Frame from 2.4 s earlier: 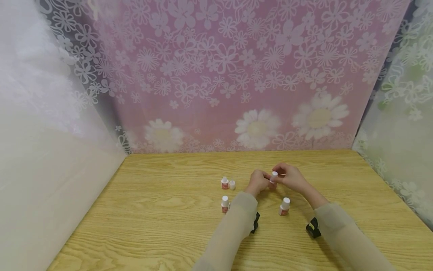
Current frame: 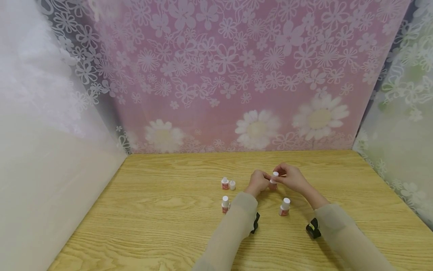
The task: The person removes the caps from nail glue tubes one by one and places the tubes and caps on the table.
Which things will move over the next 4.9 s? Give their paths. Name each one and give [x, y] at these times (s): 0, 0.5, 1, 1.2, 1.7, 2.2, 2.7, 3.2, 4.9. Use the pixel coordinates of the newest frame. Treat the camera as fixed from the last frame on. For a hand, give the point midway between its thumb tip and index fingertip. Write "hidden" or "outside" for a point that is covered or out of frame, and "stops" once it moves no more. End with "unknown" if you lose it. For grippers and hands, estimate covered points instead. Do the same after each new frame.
right hand: [277, 175] [278, 174] [277, 174] [277, 175] [278, 175] [279, 173] [280, 170] [281, 166] unknown

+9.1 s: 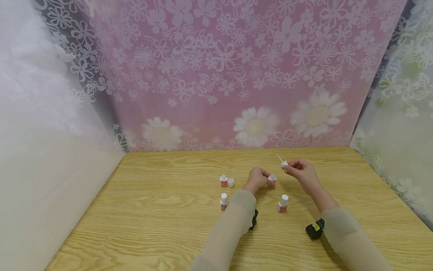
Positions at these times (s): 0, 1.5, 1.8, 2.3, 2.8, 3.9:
white nail glue cap: [285, 165] [285, 165] [285, 166] [282, 171] [281, 175] [280, 180]
right hand: [290, 167] [288, 164] [287, 165] [285, 171] [284, 175] [283, 181]

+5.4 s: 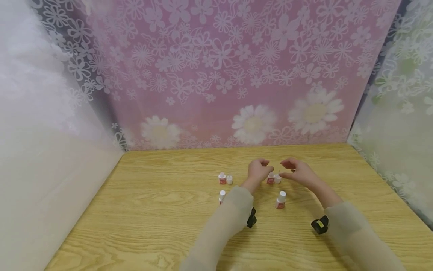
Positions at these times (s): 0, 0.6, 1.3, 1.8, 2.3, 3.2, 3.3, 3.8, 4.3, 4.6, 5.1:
left hand: [276, 165] [280, 163] [267, 167] [250, 171] [234, 176] [221, 194] [221, 195] [226, 200] stops
right hand: [284, 168] [281, 169] [272, 177] [260, 183] [248, 187] [231, 190] [230, 191] [226, 193] stops

